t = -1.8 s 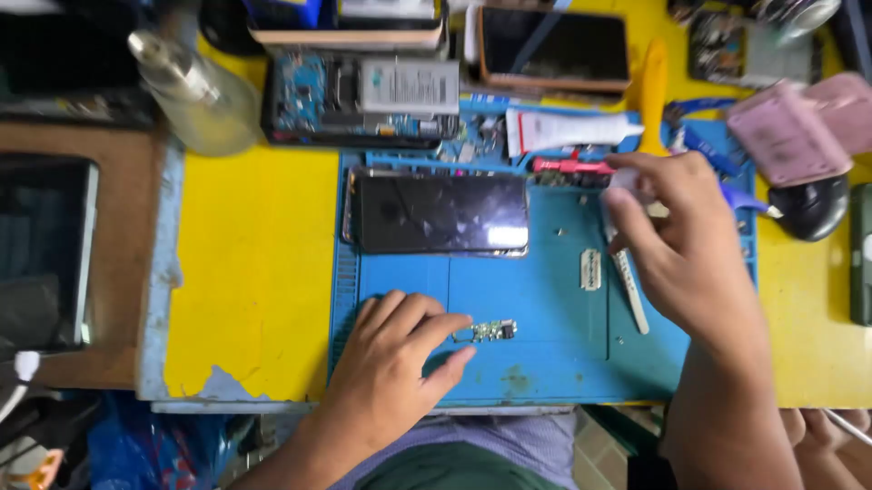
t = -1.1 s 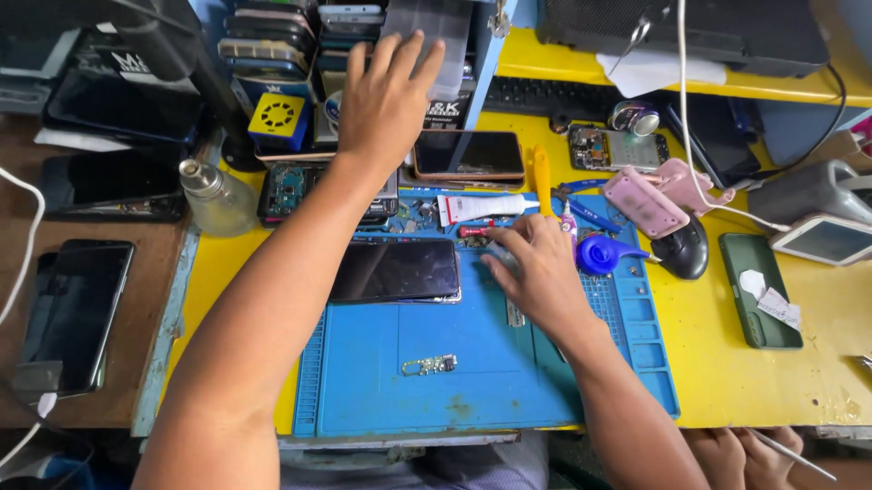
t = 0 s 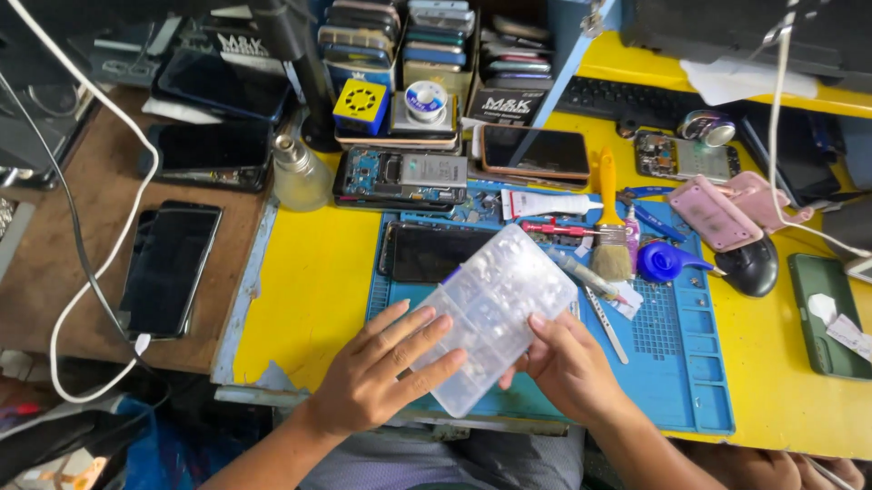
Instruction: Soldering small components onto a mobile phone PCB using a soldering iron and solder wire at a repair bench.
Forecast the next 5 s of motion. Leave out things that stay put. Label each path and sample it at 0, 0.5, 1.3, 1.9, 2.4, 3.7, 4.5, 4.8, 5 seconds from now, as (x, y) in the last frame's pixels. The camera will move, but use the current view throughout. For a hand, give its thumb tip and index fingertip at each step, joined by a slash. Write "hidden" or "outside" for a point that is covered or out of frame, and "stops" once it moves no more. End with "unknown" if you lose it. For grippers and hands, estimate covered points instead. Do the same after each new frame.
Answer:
clear plastic compartment box: (488, 320) (501, 372) (375, 385) (397, 374) (403, 372) (357, 344) (351, 343) stops
left hand: (440, 363)/(461, 352) (457, 375)/(475, 354) (367, 432)/(372, 451) (357, 426)/(376, 322) (379, 429)/(373, 327) (367, 299)/(288, 301) (371, 303)/(282, 304) stops
right hand: (530, 319)/(504, 303) (534, 337)/(505, 329) (446, 440)/(431, 420) (462, 453)/(470, 408) (464, 435)/(475, 380) (400, 372)/(399, 356) (389, 368)/(382, 357) (386, 368)/(380, 359) (385, 358)/(382, 358)

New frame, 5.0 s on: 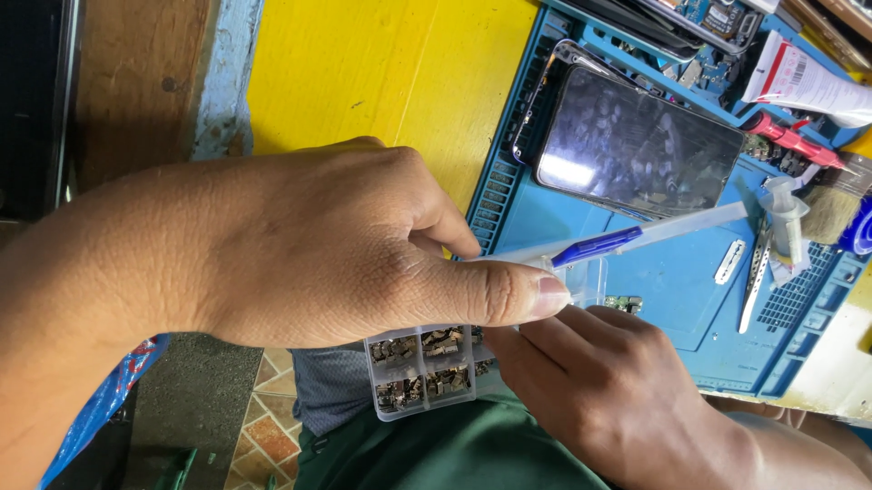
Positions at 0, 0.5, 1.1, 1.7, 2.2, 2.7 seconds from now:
clear plastic compartment box: (474, 339) (476, 345) (481, 341) (486, 380) (564, 376) (586, 400)
left hand: (559, 299)/(358, 265) (563, 295)/(360, 277) (553, 302)/(367, 285) (565, 336)/(387, 325) (519, 483)/(541, 374) (503, 415)/(566, 332)
right hand: (507, 342)/(498, 335) (510, 332)/(504, 338) (517, 324)/(522, 352) (509, 364)/(543, 357) (751, 378)/(753, 379) (738, 375)/(730, 378)

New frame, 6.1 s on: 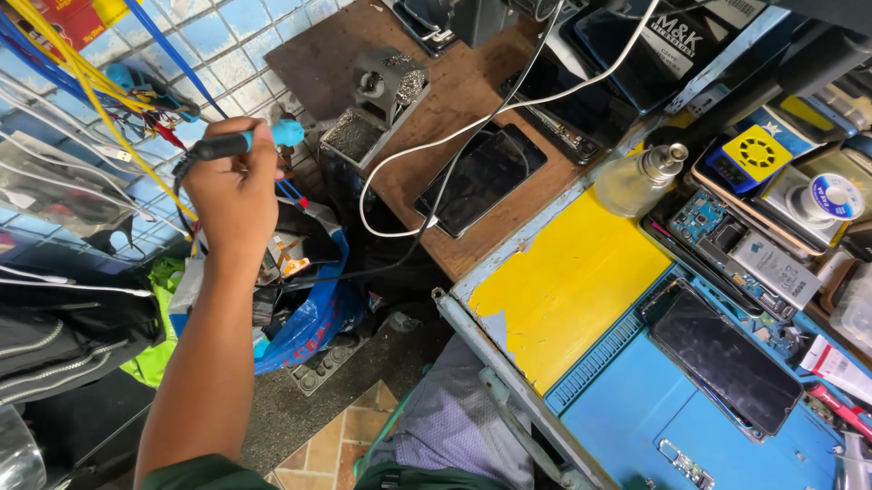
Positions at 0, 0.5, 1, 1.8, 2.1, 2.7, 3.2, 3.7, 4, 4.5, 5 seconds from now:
blue-handled soldering iron: (282, 135) (280, 144) (309, 242) outside outside outside outside outside outside outside outside
small green circuit board: (685, 464) (685, 464) (685, 464) (685, 464) (685, 464) (685, 464) (679, 450) (648, 403) stops
left hand: (262, 131)/(261, 129) (245, 142)/(247, 139) (224, 232)/(249, 242) outside unknown

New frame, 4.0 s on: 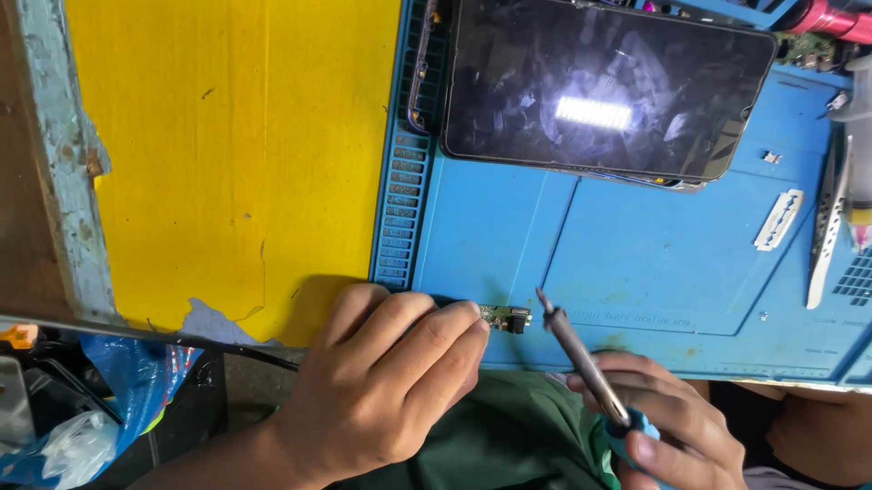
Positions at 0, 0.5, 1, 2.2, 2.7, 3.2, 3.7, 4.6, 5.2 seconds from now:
blue-handled soldering iron: (624, 423) (600, 443) (593, 438) (594, 439) (592, 437) stops
left hand: (480, 331)/(473, 331) (477, 328)/(479, 331) (477, 326)/(477, 328) (459, 317)/(469, 332) (464, 320)/(471, 333) stops
right hand: (631, 467)/(631, 425) (591, 460)/(588, 429) (574, 458)/(580, 428) (578, 459)/(581, 430) (577, 458)/(579, 428) (573, 453)/(579, 425) (572, 454)/(581, 426) (570, 454)/(581, 427) (569, 448)/(580, 422)

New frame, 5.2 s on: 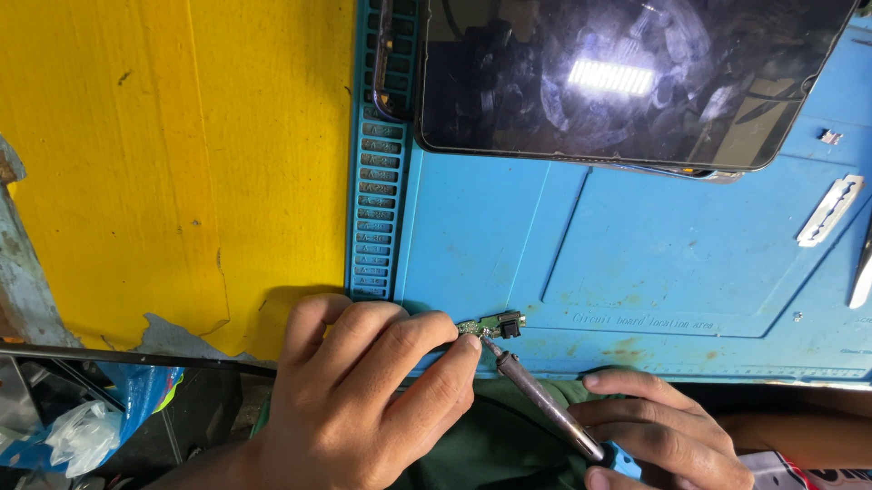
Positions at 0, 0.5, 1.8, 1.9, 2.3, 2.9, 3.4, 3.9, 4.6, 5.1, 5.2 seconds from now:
left hand: (460, 335)/(463, 357) (467, 339)/(467, 354) (471, 344)/(467, 352) (471, 345)/(468, 352) (461, 351)/(466, 348) (446, 345)/(461, 339) (437, 346)/(463, 339) (426, 342)/(457, 343) (433, 337)/(460, 339) stops
right hand: (577, 467)/(590, 438) (577, 466)/(588, 438) (587, 476)/(595, 445) (586, 470)/(595, 444) (595, 475)/(596, 445) (615, 471)/(599, 439) (601, 472)/(596, 437) (595, 473)/(595, 437) stops

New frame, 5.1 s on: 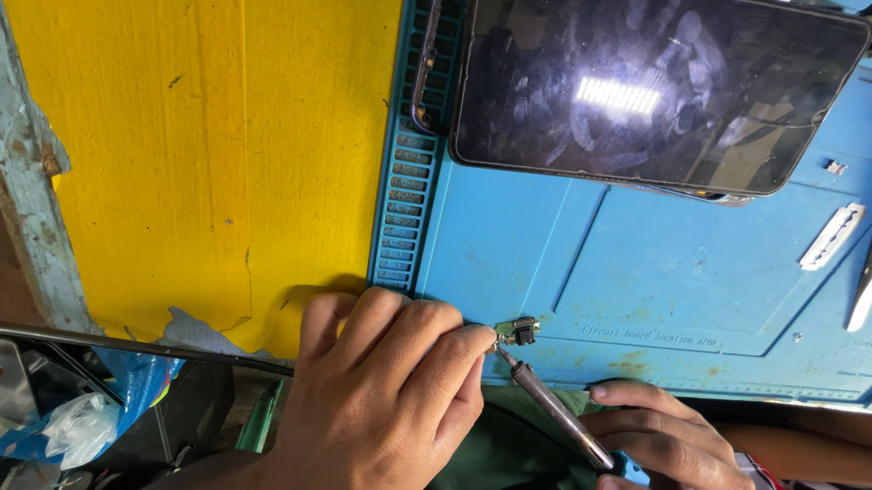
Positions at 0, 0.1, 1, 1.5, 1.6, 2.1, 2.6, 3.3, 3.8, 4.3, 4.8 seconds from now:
right hand: (596, 483)/(598, 446) (597, 483)/(598, 446) (598, 474)/(598, 445) (600, 475)/(598, 442) (600, 474)/(598, 443) (602, 474)/(600, 447) (607, 479)/(596, 444) (616, 479)/(598, 444) (601, 478)/(593, 440) (608, 479)/(594, 444) (611, 480)/(596, 444)

